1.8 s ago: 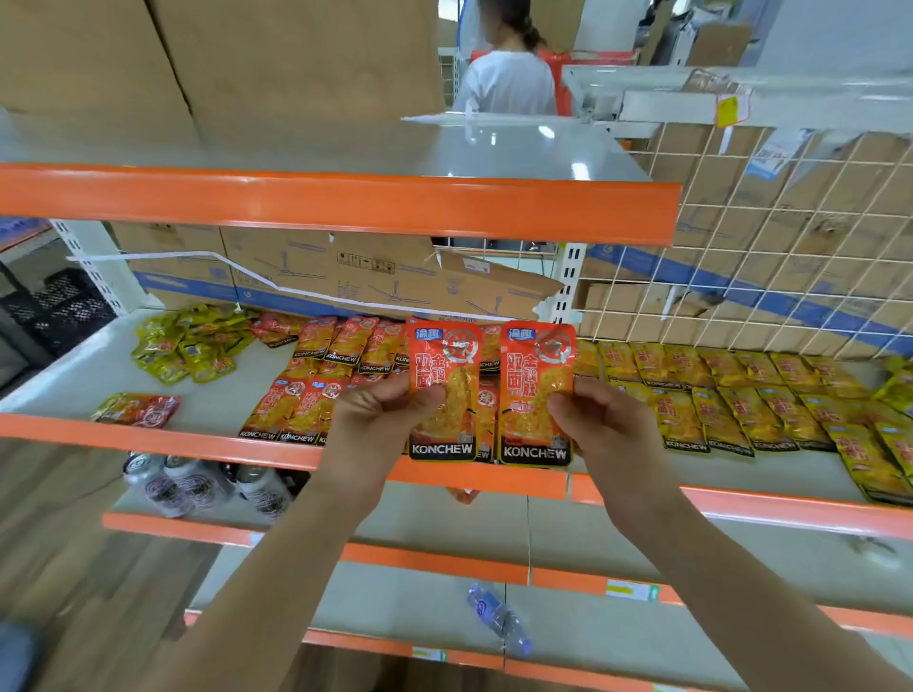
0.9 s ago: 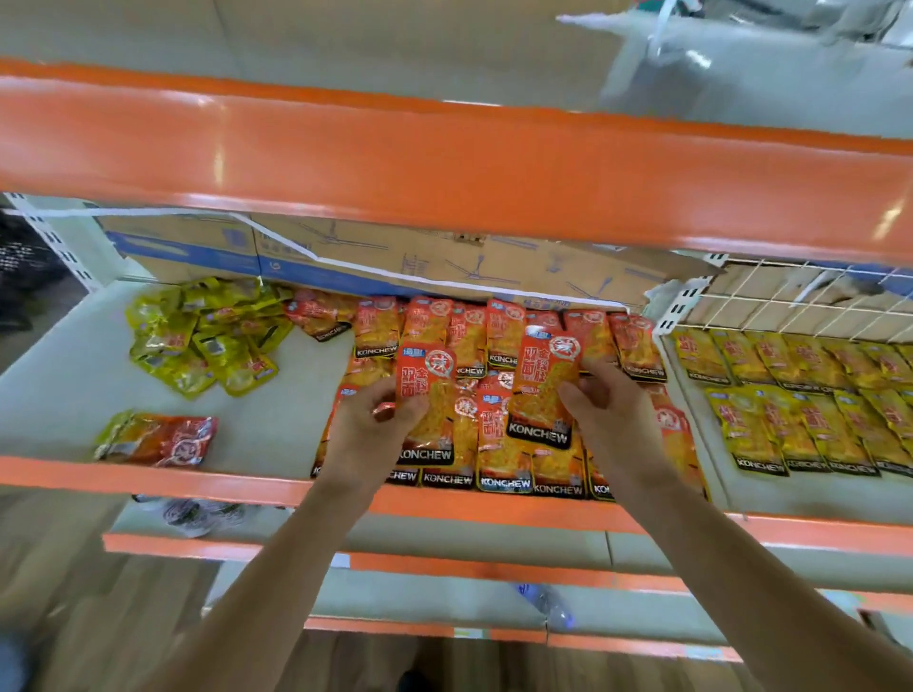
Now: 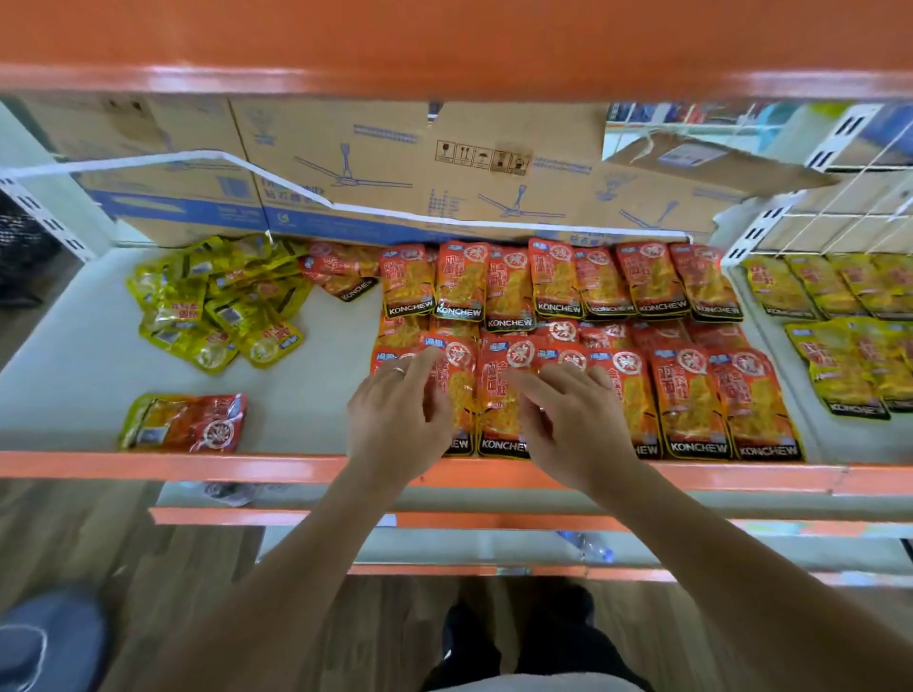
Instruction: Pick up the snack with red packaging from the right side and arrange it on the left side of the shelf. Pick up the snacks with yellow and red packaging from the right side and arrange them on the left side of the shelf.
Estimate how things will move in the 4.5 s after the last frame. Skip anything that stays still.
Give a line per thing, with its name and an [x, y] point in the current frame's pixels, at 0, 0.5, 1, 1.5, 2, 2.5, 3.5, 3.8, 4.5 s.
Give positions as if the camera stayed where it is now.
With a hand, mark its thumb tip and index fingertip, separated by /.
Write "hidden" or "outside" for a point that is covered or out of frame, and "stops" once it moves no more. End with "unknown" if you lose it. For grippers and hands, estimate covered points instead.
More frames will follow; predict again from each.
left hand: [434, 388]/[434, 357] [444, 395]/[444, 365] [457, 421]/[455, 371] [467, 424]/[463, 374] [467, 421]/[463, 377] [455, 406]/[453, 366] outside/[897, 348] outside outside
right hand: [530, 395]/[509, 374] [504, 405]/[511, 354] [492, 424]/[496, 372] [491, 424]/[494, 373] [489, 422]/[495, 367] [503, 400]/[510, 349] outside outside outside

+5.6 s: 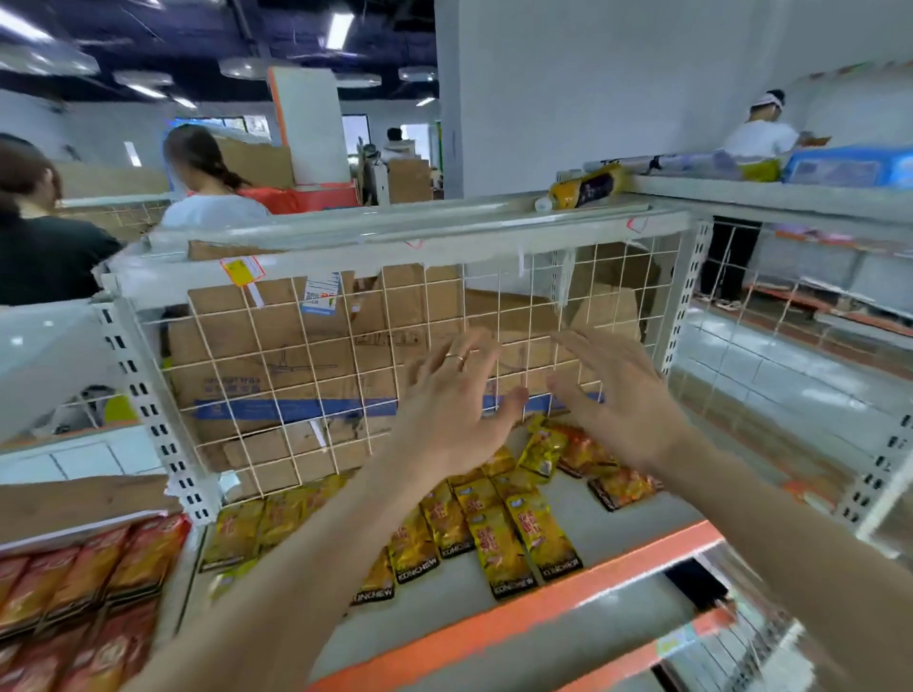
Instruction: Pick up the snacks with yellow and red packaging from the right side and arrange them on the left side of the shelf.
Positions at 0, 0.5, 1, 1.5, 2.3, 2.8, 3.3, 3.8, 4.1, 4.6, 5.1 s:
red KONCHEW snack packet: hidden [590, 450] [590, 450] [590, 450] [590, 450] [592, 448] [619, 430] [613, 388] [583, 394] [549, 431] [463, 460]
yellow KONCHEW snack packet: [614, 428] [614, 428] [614, 428] [614, 428] [614, 428] [610, 428] [665, 424] [677, 389] [642, 395] [597, 419] [530, 432]
left hand: [521, 388]/[503, 346] [587, 431]/[554, 388] [598, 425]/[578, 390] [625, 438]/[609, 406] [604, 443]/[571, 421] [610, 453]/[570, 438] [623, 425]/[607, 424] [614, 361]/[620, 374] [589, 395]/[583, 392] [555, 424]/[547, 414] [461, 454]/[449, 437]
right hand: [551, 370]/[551, 330] [634, 417]/[631, 365] [668, 416]/[679, 383] [668, 418]/[671, 392] [640, 437]/[618, 414] [624, 442]/[612, 410] [672, 420]/[674, 416] [678, 371]/[679, 368] [643, 378]/[640, 372] [600, 406]/[596, 394] [533, 419]/[529, 409]

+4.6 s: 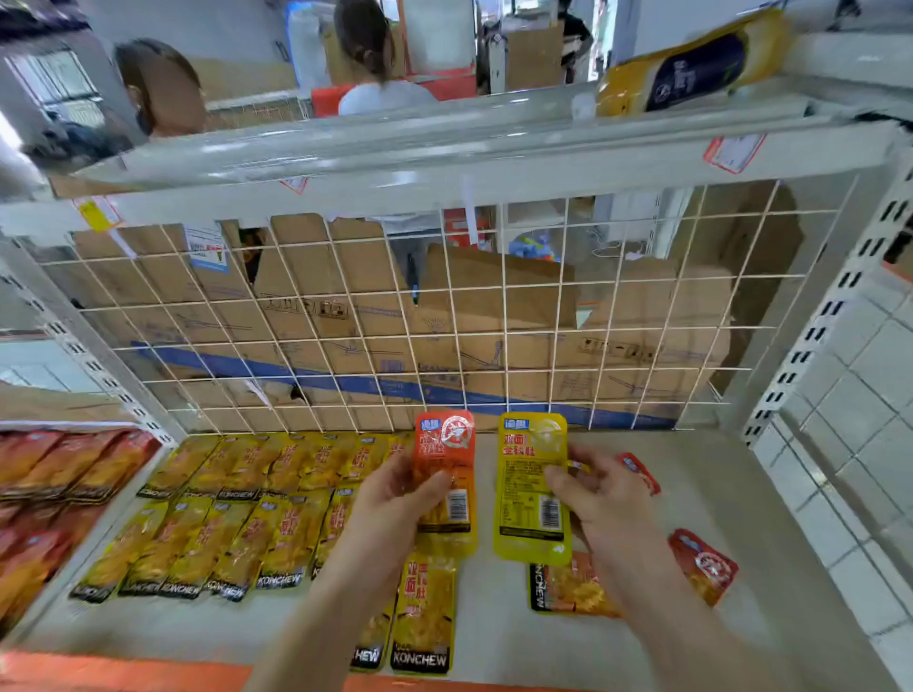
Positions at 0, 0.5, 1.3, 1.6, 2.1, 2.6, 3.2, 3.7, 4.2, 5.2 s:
red KONCHEW snack packet: [445, 484] [256, 509] [18, 641] outside outside outside outside outside outside outside
yellow KONCHEW snack packet: [532, 487] [348, 504] [122, 650] outside outside outside outside outside outside outside
left hand: [445, 482]/[449, 460] [242, 506]/[253, 474] [3, 643]/[23, 606] outside outside outside outside outside outside outside
right hand: [540, 470]/[544, 449] [360, 485]/[353, 472] [149, 622]/[116, 620] [91, 661]/[58, 665] outside outside outside outside outside outside

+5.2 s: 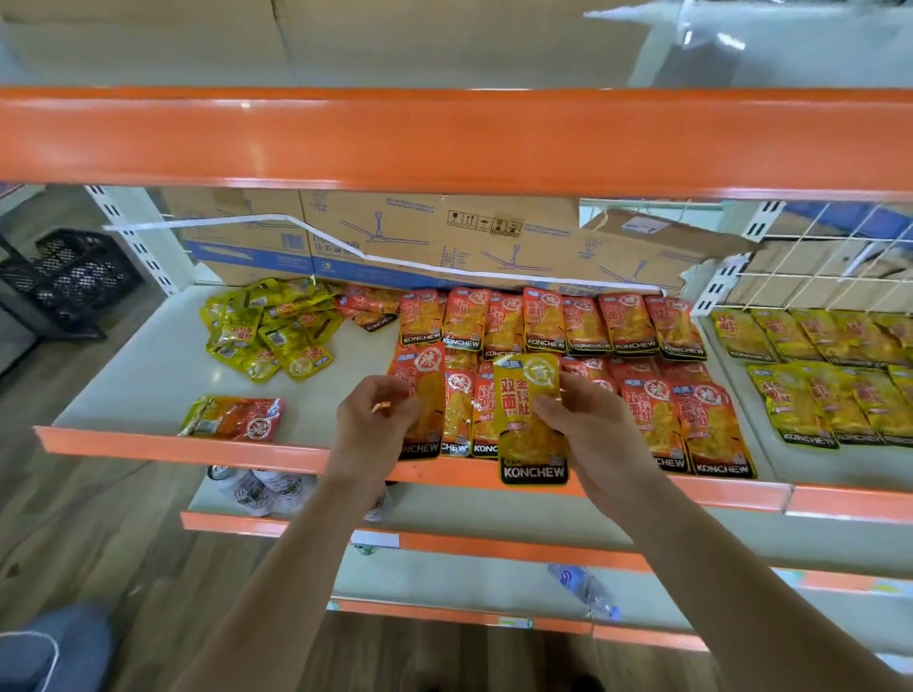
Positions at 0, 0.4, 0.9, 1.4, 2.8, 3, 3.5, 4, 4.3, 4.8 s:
red KONCHEW snack packet: [418, 401] [383, 398] [355, 396] [375, 345] [375, 324] stops
yellow KONCHEW snack packet: [531, 418] [498, 405] [444, 402] [438, 396] [435, 387] [437, 382] [398, 370] [433, 366] [533, 375] [912, 418]
left hand: [413, 401]/[411, 391] [378, 393]/[375, 384] [353, 388]/[347, 382] [365, 341]/[366, 334] [340, 317]/[347, 309] [301, 335]/[312, 323] [344, 312]/[351, 294] [365, 320]/[367, 293] [468, 346]/[467, 305] [830, 401]/[809, 345]
right hand: [534, 403]/[525, 382] [506, 390]/[497, 384] [449, 385]/[445, 378] [444, 381]/[440, 372] [439, 376]/[435, 362] [442, 367]/[439, 355] [403, 355]/[397, 347] [437, 351]/[433, 341] [537, 361]/[535, 349] outside

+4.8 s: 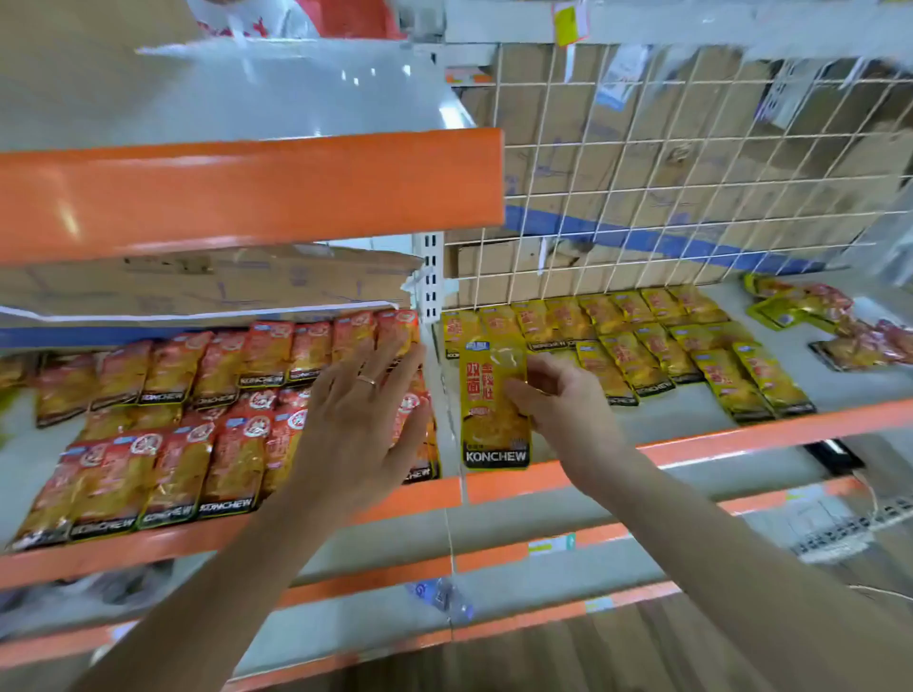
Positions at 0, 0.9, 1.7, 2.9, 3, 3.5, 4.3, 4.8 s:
yellow KONCHEW snack packet: [494, 404] [541, 402] [502, 417] [520, 412] [519, 413] [508, 417] [488, 379] [498, 424]
left hand: [420, 403]/[415, 351] [493, 429]/[481, 403] [462, 360]/[463, 341] [470, 386]/[483, 371] [471, 383]/[480, 373] [513, 397]/[491, 376] [540, 438]/[540, 408] [630, 410]/[605, 384]
right hand: [504, 387]/[499, 375] [541, 397]/[542, 387] [507, 402]/[499, 393] [535, 399]/[521, 385] [533, 401]/[516, 391] [540, 391]/[534, 368] [592, 394]/[570, 370] [655, 401]/[633, 385]

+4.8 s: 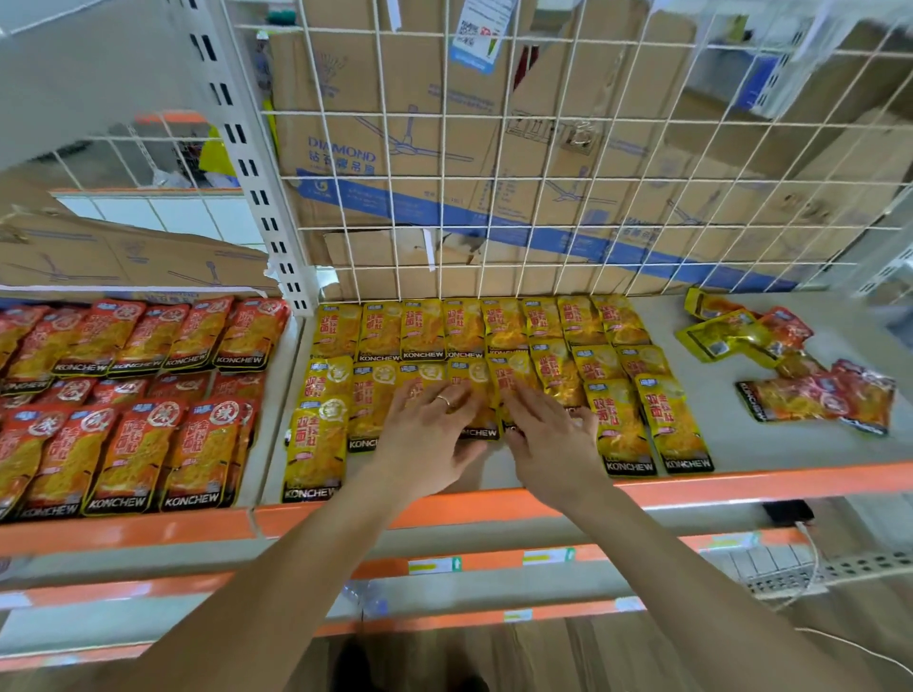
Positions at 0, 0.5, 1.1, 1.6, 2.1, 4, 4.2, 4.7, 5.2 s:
left hand: [480, 445]/[470, 408] [480, 436]/[462, 397] [141, 510]/[117, 441] outside outside outside outside outside outside
right hand: [513, 437]/[505, 411] [512, 429]/[503, 395] [170, 500]/[172, 431] outside outside outside outside outside outside

